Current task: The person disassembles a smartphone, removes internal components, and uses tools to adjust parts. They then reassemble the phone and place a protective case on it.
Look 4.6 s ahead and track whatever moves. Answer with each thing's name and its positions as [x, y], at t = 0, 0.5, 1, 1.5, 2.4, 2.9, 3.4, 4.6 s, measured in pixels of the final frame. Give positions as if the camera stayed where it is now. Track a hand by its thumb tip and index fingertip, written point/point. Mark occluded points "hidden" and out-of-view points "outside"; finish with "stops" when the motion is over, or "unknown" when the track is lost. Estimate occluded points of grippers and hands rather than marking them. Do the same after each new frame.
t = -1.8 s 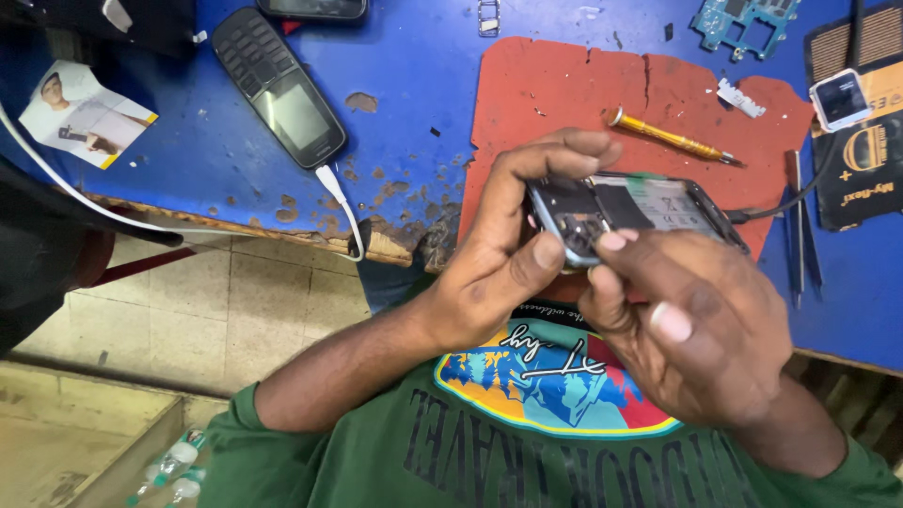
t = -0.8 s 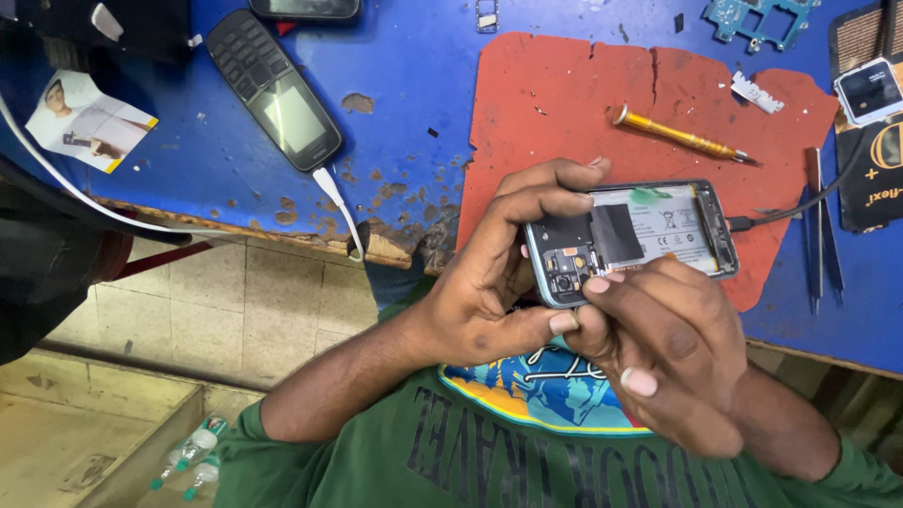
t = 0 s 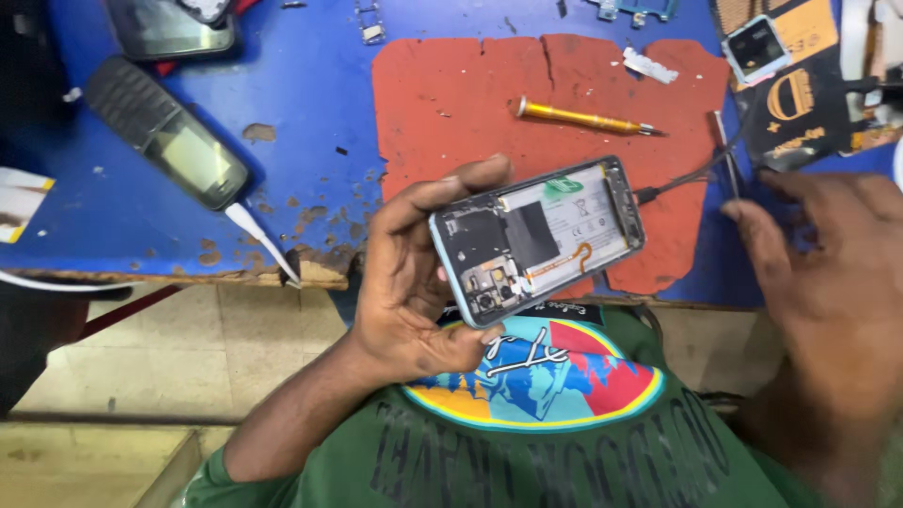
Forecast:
opened smartphone with exposed battery: [539, 237] [534, 245] [528, 248] [526, 250] [575, 219] [585, 225] [581, 227] [594, 222]
metal tweezers: [729, 167] [699, 229] [656, 316] [619, 356] [708, 371] [714, 407] [721, 431] [712, 468]
left hand: [494, 335]/[451, 201] [481, 342]/[451, 210] [469, 347]/[455, 210] [461, 351]/[460, 200] [594, 291]/[502, 144] [604, 282]/[516, 135] [611, 285]/[509, 138] [617, 295]/[516, 141]
right hand: [748, 219]/[770, 192] [719, 247]/[737, 227] [644, 328]/[655, 307] [544, 352]/[573, 333] [682, 361]/[654, 305] [680, 387]/[650, 289] [660, 363]/[677, 353] [605, 395]/[654, 389]

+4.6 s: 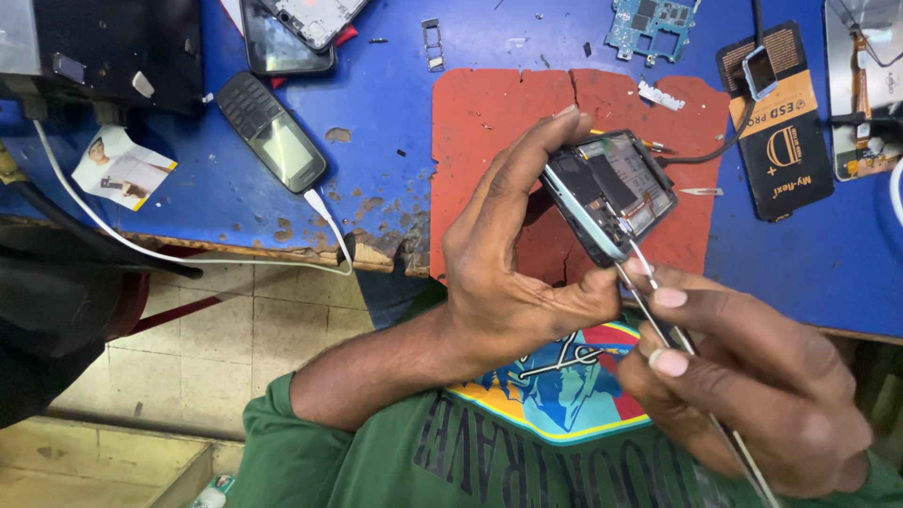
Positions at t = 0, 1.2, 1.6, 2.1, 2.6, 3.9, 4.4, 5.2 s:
opened smartphone with exposed battery: [611, 195] [608, 197] [595, 221] [571, 209] [570, 202] [572, 197] [564, 199] [551, 206]
metal tweezers: [698, 378] [685, 377] [728, 313] [678, 304] [664, 319] [639, 331] [609, 319] [724, 322]
left hand: [630, 260]/[552, 128] [606, 268]/[546, 141] [540, 311]/[526, 170] [506, 294]/[503, 170] [487, 278]/[515, 170] [495, 274]/[499, 168] [476, 265]/[493, 163] [475, 266]/[488, 159]
right hand: [621, 365]/[663, 351] [618, 372]/[665, 356] [685, 306]/[732, 274] [607, 313]/[630, 289] [592, 325]/[612, 307] [561, 316]/[582, 315] [543, 296]/[562, 288] [626, 282]/[654, 281]

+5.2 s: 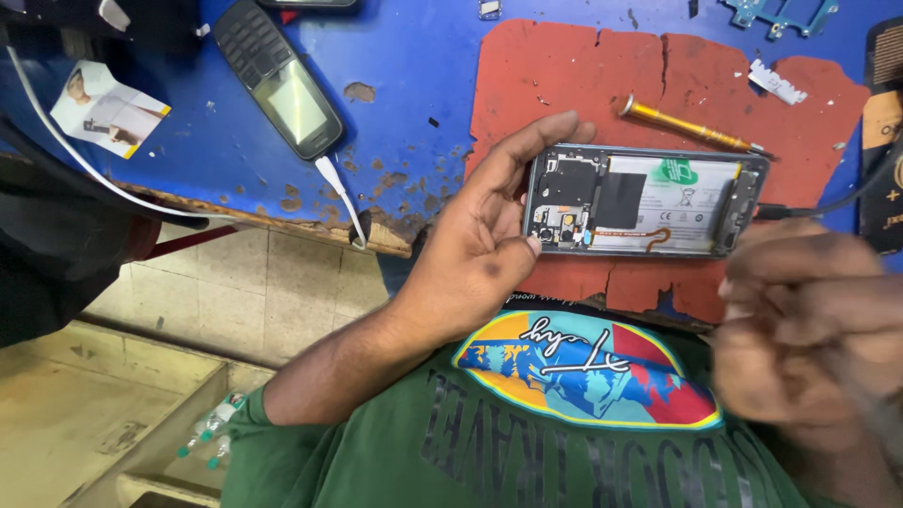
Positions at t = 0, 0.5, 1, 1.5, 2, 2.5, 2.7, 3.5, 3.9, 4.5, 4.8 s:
opened smartphone with exposed battery: [645, 200] [656, 214] [659, 227] [656, 204] [656, 204] [655, 199] [652, 207] [646, 214] stops
metal tweezers: [840, 367] [605, 352] [605, 345] [590, 318] [580, 317] [603, 331] [791, 214] [664, 146] stops
gold precision screwdriver: [691, 127] [691, 127] [691, 127] [691, 127] [691, 127] [691, 127] [691, 127] [685, 76] [849, 41] [727, 147] [720, 19]
silver half razor blade: [776, 82] [776, 82] [776, 82] [776, 82] [776, 82] [776, 82] [776, 82] [781, 78] [784, 76] [580, 165] [546, 144]
left hand: [525, 254]/[562, 127] [535, 268]/[566, 141] [544, 277]/[560, 168] [538, 248]/[556, 145] [545, 245]/[555, 132] [548, 250]/[557, 133] [547, 251]/[566, 140] [551, 253]/[564, 149] [555, 257]/[565, 149] [521, 163]/[528, 157] [446, 105]/[436, 87]
right hand: [716, 300]/[755, 305] [626, 269]/[598, 244] [611, 275]/[608, 257] [623, 281]/[592, 236] [601, 274]/[569, 244] [600, 284]/[592, 248] [693, 220]/[723, 189] [694, 91]/[712, 81] [785, 70]/[830, 54] [721, 146]/[788, 98] [685, 67]/outside

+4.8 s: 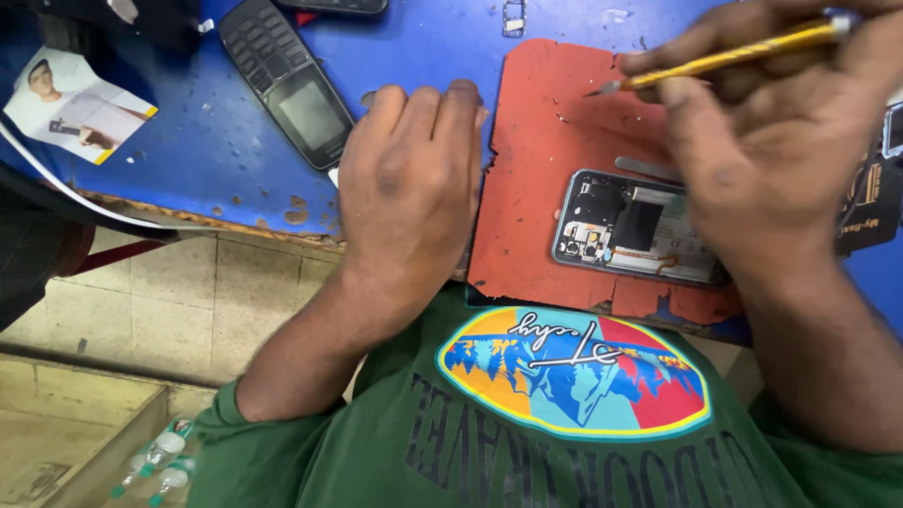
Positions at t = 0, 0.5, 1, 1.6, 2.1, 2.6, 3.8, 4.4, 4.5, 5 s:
opened smartphone with exposed battery: [649, 230] [649, 230] [649, 230] [649, 230] [648, 207] [647, 208] [635, 214] stops
gold precision screwdriver: [727, 59] [750, 88] [774, 170] [744, 200] [632, 265] [619, 272] hidden [671, 241] [755, 144] [699, 116]
silver half razor blade: [556, 158] [504, 125] [457, 96] stops
left hand: [479, 115]/[472, 97] [551, 171]/[550, 124] [591, 181]/[582, 163] [586, 235]/[586, 165] [543, 250]/[580, 143] [549, 250]/[576, 139] [542, 253]/[568, 145] [552, 275]/[576, 146] [556, 269]/[564, 148] [530, 185]/[526, 137]
right hand: [700, 99]/[785, 27] [697, 112]/[807, 29] [718, 170]/[766, 134] [687, 199]/[744, 161] [603, 263]/[656, 266] [588, 274]/[639, 274] [577, 283]/[610, 266] [630, 231]/[649, 210] [675, 162]/[714, 139] [654, 136]/[741, 103]

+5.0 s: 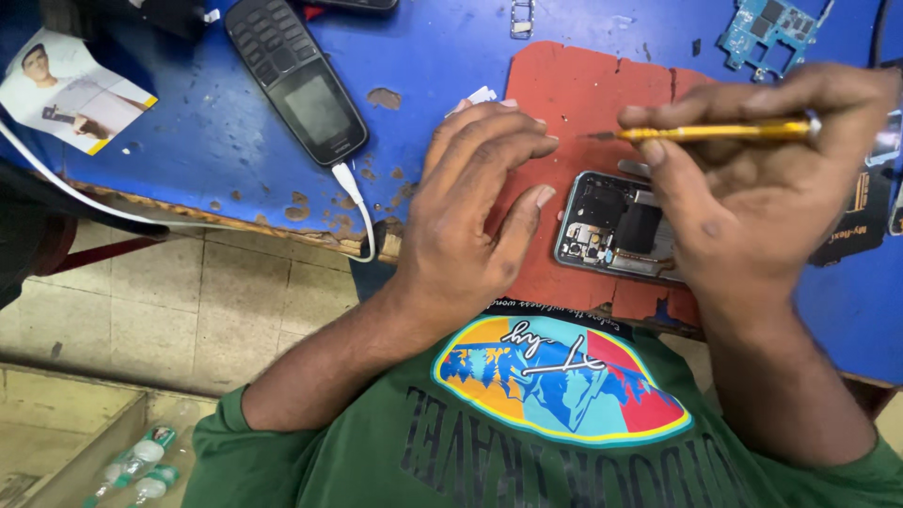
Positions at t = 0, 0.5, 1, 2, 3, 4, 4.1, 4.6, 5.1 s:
gold precision screwdriver: [713, 133] [710, 204] [683, 246] [619, 258] [627, 268] [593, 251] [613, 227] [728, 90] [734, 119]
left hand: [547, 193]/[547, 147] [563, 204]/[561, 193] [572, 281]/[599, 172] [561, 270]/[600, 147] [250, 132]/[270, 73] [246, 144]/[265, 72] [246, 144]/[265, 71] [241, 138]/[265, 72] [378, 168]/[373, 137]
right hand: [667, 150]/[754, 122] [664, 207]/[754, 197] [631, 241]/[707, 225] [593, 262]/[650, 260] [600, 274]/[636, 259] [586, 276]/[611, 251] [582, 279]/[608, 259] [681, 115]/[743, 79] [676, 143]/[737, 111]

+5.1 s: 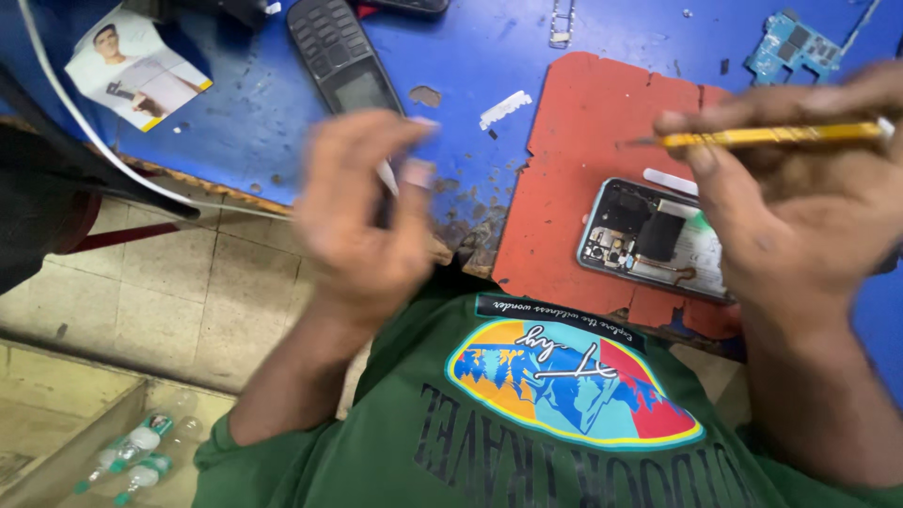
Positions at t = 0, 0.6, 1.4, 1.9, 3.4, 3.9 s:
opened smartphone with exposed battery: [669, 238] [669, 238] [669, 238] [669, 238] [697, 229] [697, 227]
gold precision screwdriver: [769, 135] [763, 222] [770, 243] [753, 274] hidden [654, 275]
left hand: [421, 163]/[421, 133] [598, 228]/[598, 211] [593, 217]/[596, 200] [587, 246]/[597, 230] [584, 238]/[609, 218] [579, 235]/[608, 219]
right hand: [709, 157]/[773, 127] [715, 229]/[811, 216] [713, 237]/[801, 237] [702, 266]/[793, 260] [642, 290]/[685, 285] [635, 281]/[676, 285]

